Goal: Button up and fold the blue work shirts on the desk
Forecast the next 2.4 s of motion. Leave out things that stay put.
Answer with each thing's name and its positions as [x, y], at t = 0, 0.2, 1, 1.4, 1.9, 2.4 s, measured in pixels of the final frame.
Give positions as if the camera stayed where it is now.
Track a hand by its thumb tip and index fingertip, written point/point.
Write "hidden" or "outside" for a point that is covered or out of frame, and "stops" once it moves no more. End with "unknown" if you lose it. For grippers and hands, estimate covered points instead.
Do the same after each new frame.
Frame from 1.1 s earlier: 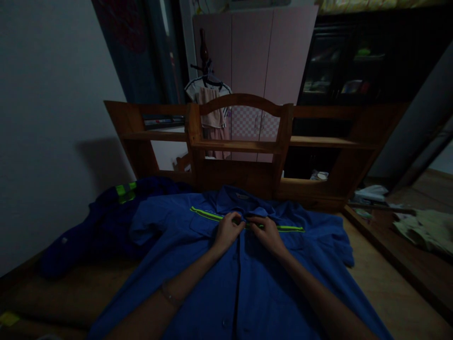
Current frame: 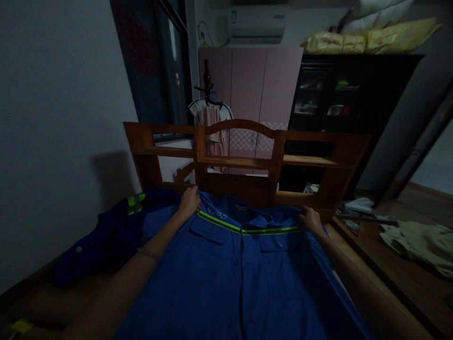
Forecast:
blue work shirt with neon stripes: [242, 274] [245, 263] [247, 258] [247, 259] [250, 262] [248, 262]
left hand: [198, 196]/[199, 193] [200, 187]/[200, 182] [244, 243]/[244, 238] [242, 250]/[242, 247] [248, 242]/[248, 241] [245, 243]/[249, 242]
right hand: [301, 214]/[298, 212] [304, 201]/[301, 198] [264, 237]/[260, 238] [260, 247]/[253, 249] [259, 246]/[253, 244] [257, 245]/[253, 242]

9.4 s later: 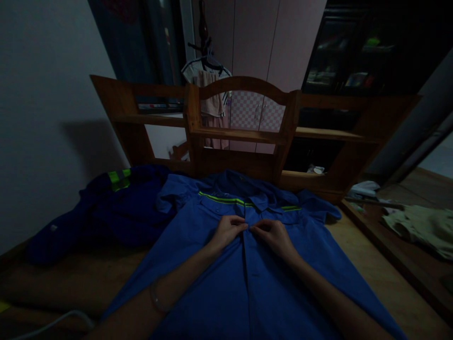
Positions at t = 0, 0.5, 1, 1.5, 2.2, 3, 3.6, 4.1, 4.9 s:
left hand: [248, 225]/[246, 221] [249, 226]/[248, 226] [248, 225]/[246, 222] [252, 227]/[247, 226] [249, 227]/[245, 221] [251, 228]/[245, 220] [252, 229]/[247, 220] [254, 224]/[249, 224] [257, 230]/[250, 221]

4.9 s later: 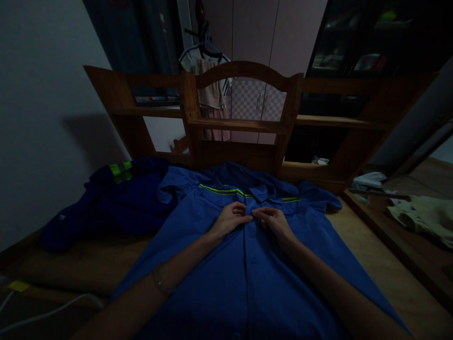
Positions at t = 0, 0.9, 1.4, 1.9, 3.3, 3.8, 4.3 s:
blue work shirt with neon stripes: [246, 234] [244, 242] [244, 243] [250, 209] [248, 220] stops
left hand: [255, 219]/[249, 210] [206, 185]/[199, 169] [193, 173]/[191, 175] unknown
right hand: [254, 211]/[254, 216] [313, 193]/[310, 184] [319, 191]/[322, 190] [325, 156]/[326, 156] [265, 191]/[266, 174] [265, 211]/[258, 202] [261, 214]/[254, 214]

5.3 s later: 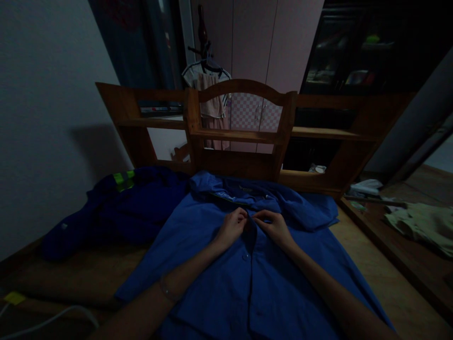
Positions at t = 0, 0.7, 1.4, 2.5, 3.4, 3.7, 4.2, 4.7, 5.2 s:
blue work shirt with neon stripes: [251, 232] [250, 232] [250, 233] [249, 234] [249, 235] [249, 236] [250, 236] [251, 240] [252, 245]
left hand: [246, 221]/[250, 218] [251, 217]/[249, 217] [251, 220]/[248, 217] [248, 216]/[243, 211] [251, 223]/[248, 214] stops
right hand: [254, 219]/[252, 218] [253, 222]/[253, 219] [253, 222]/[252, 220] [253, 220]/[251, 215] [255, 217]/[253, 218] [255, 217]/[254, 219] [255, 216]/[252, 218] [271, 258]/[261, 253] [262, 272]/[255, 264]

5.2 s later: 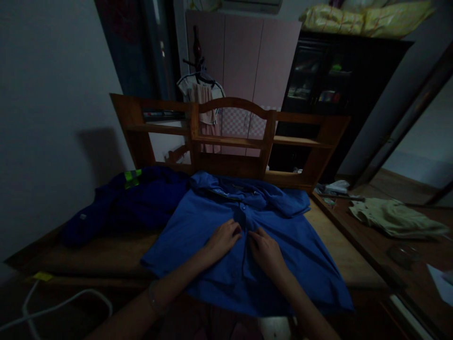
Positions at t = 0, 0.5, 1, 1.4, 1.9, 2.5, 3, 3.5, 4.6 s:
left hand: [240, 235]/[242, 233] [244, 234]/[242, 233] [238, 237]/[240, 237] [237, 235]/[239, 236] [239, 233]/[238, 234] [240, 234]/[233, 223] [241, 236]/[237, 229] [241, 238]/[238, 234] [239, 239]/[238, 233]

